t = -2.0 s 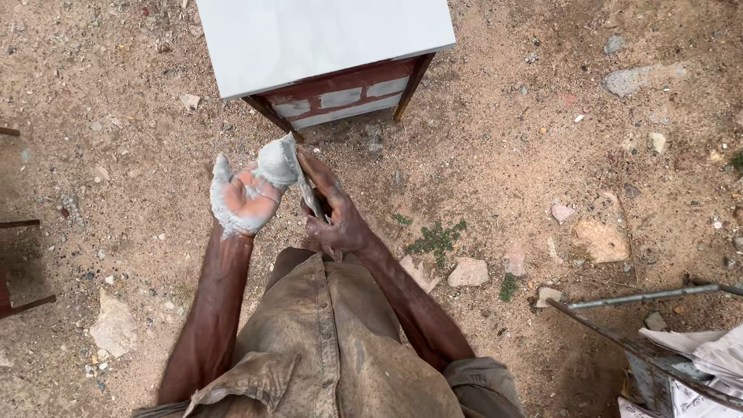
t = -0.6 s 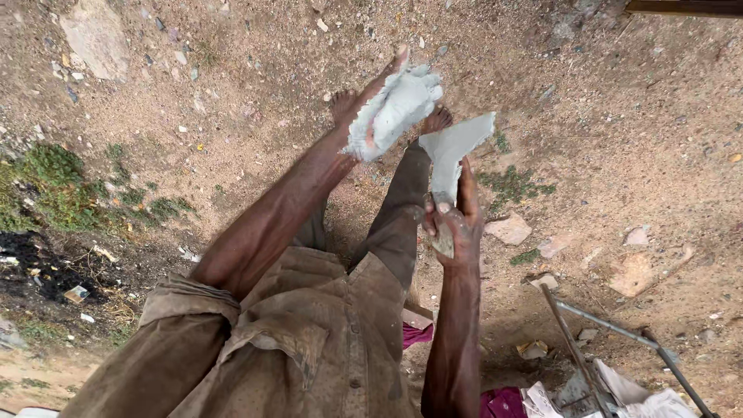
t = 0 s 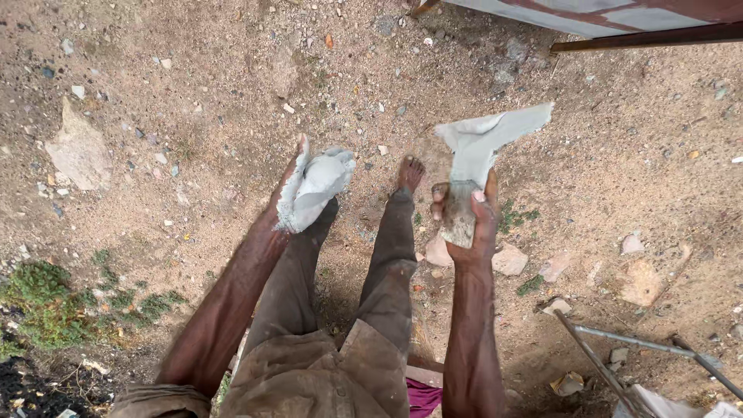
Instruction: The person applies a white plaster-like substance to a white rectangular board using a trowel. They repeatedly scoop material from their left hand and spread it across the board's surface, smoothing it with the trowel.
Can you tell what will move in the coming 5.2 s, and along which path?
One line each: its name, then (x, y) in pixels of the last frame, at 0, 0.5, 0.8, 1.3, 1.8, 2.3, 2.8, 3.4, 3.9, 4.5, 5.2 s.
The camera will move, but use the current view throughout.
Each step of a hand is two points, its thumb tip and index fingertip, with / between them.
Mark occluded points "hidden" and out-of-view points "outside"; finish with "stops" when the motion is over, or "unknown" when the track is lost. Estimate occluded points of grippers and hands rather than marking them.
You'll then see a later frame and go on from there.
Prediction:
T-shaped putty trowel: (474, 157) (511, 0) outside (548, 9) (541, 10) outside (543, 7) outside (554, 5) (555, 12) (549, 19)
lump of white plaster: (320, 183) hidden hidden hidden hidden hidden hidden (306, 226) stops
right hand: (467, 195)/(469, 165) (457, 24)/(512, 25) outside/(514, 10) (492, 39)/(554, 40) (490, 27)/(547, 26) (484, 6)/(542, 12) (480, 40)/(544, 36) (490, 21)/(547, 9) (505, 28)/(560, 26) (503, 43)/(557, 38) (503, 43)/(556, 39)

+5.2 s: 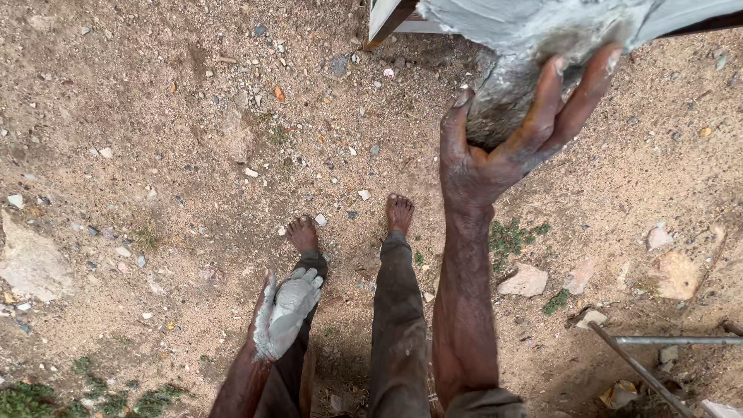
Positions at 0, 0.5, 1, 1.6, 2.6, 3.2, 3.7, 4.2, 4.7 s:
T-shaped putty trowel: (534, 52) (505, 81) (621, 75) (340, 133) outside outside hidden hidden outside
lump of white plaster: (293, 304) (293, 300) (309, 299) (285, 302) outside hidden hidden hidden outside
left hand: (268, 273)/(302, 271) (268, 269)/(303, 265) (284, 266)/(322, 262) (239, 282)/(287, 256) outside unknown
right hand: (475, 85)/(552, 83) (469, 127)/(527, 90) (592, 152)/(633, 104) (411, 220)/(379, 162) outside/(12, 350) outside unknown

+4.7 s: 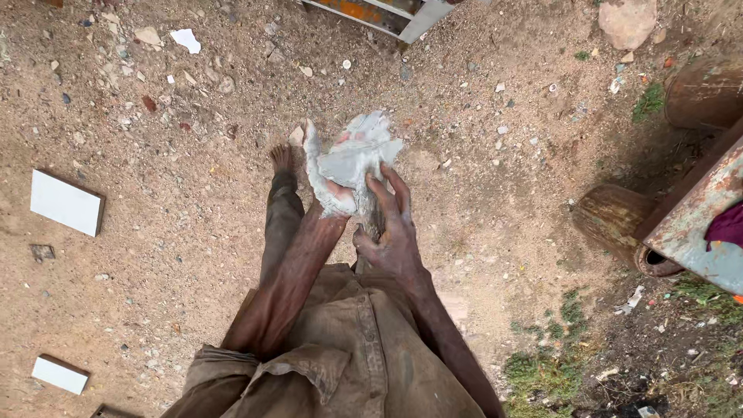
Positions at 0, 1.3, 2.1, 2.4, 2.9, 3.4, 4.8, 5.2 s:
T-shaped putty trowel: (366, 172) (448, 51) (442, 44) (427, 26) (442, 40) (433, 34) (435, 56) (372, 141)
lump of white plaster: (348, 163) (250, 193) (257, 191) hidden hidden hidden (266, 169) (305, 111)
left hand: (301, 132)/(356, 119) (245, 160)/(272, 174) (251, 160)/(278, 172) unknown
right hand: (365, 232)/(370, 178) (419, 74)/(450, 64) (413, 58)/(439, 54) (403, 36)/(425, 38) (405, 50)/(436, 52) (412, 55)/(436, 40) (402, 85)/(436, 63) (354, 173)/(363, 138)

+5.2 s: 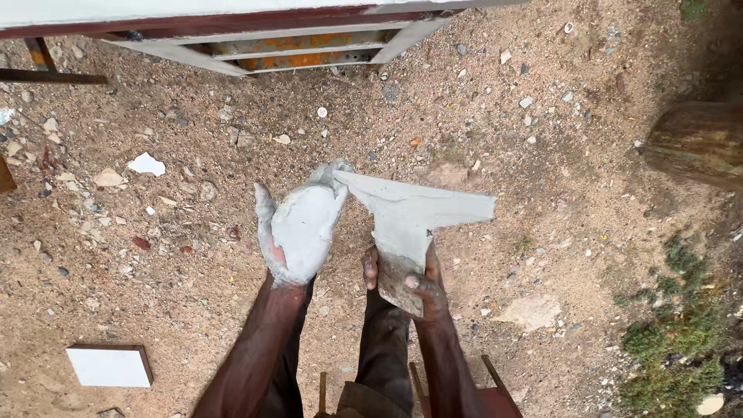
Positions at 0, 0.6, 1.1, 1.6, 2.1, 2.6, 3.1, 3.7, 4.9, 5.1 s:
T-shaped putty trowel: (403, 226) (417, 144) (413, 83) (542, 116) (394, 306) (435, 182) (442, 122) (448, 228) outside outside
lump of white plaster: (304, 226) (267, 240) (228, 297) (252, 275) (331, 270) (320, 287) (325, 329) (348, 320) outside outside
left hand: (250, 188)/(322, 167) (218, 209)/(278, 185) (195, 268)/(243, 253) (219, 244)/(268, 227) (290, 204)/(386, 231) (286, 249)/(335, 240) (286, 296)/(331, 281) (308, 303)/(344, 254) outside outside
right hand: (399, 281)/(390, 227) (388, 207)/(425, 154) (369, 148)/(423, 92) (497, 169)/(532, 137) (430, 305)/(386, 282) (444, 217)/(434, 178) (463, 139)/(436, 100) (469, 270)/(438, 218) outside outside

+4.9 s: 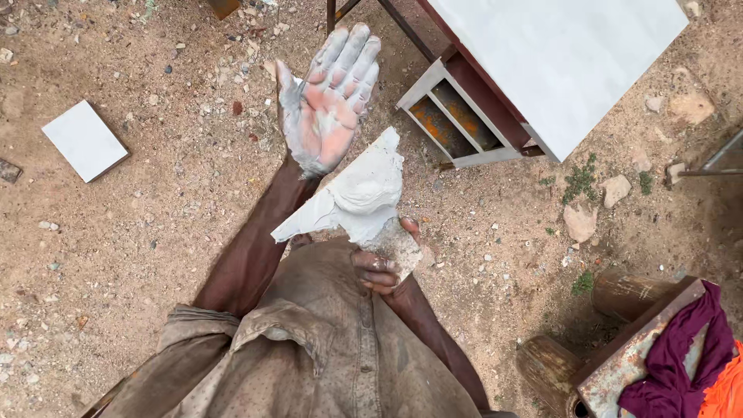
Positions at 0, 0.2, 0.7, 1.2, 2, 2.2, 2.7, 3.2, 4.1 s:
T-shaped putty trowel: (366, 209) (319, 211) (286, 96) (275, 76) (493, 133) (486, 129) (328, 26) outside outside
lump of white plaster: (366, 188) (312, 188) (269, 71) (221, 12) outside outside outside outside outside
left hand: (293, 79)/(355, 58) (231, 57)/(316, 62) (199, 45)/(255, 52) outside outside outside outside outside outside
right hand: (404, 227)/(354, 219) (370, 205)/(319, 200) (280, 133)/(295, 82) (261, 128)/(279, 80) (473, 131)/(490, 147) (462, 126)/(481, 140) (290, 50)/(334, 31) (210, 7)/(257, 7) (271, 12)/outside

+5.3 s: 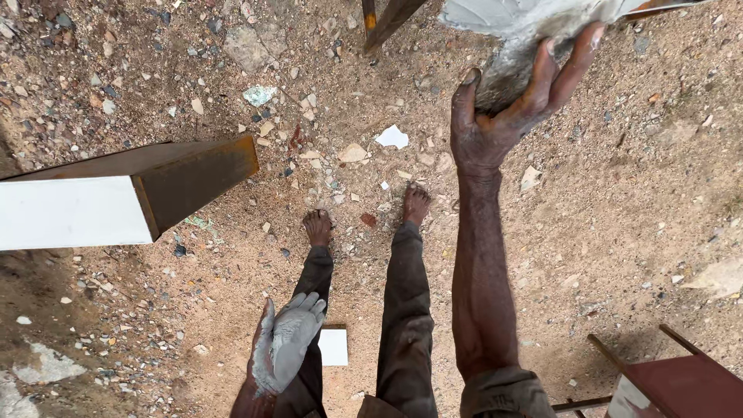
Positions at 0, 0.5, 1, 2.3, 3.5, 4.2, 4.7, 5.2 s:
T-shaped putty trowel: (534, 29) (526, 46) (494, 23) (501, 24) (515, 25) (461, 214) (461, 209) (630, 46)
lump of white plaster: (294, 337) (297, 333) (297, 330) (299, 324) (304, 317) (316, 241) (337, 212) (326, 301)
left hand: (265, 303)/(304, 294) (271, 300)/(308, 292) (271, 297)/(308, 290) (274, 289)/(312, 281) (281, 284)/(316, 278) (250, 207)/(330, 175) (261, 193)/(343, 135) (285, 281)/(327, 251)
right hand: (476, 72)/(546, 62) (472, 82)/(522, 73) (462, 65)/(506, 40) (464, 54)/(520, 42) (473, 74)/(526, 55) (498, 268)/(442, 234) (479, 270)/(474, 206) (631, 140)/(635, 68)

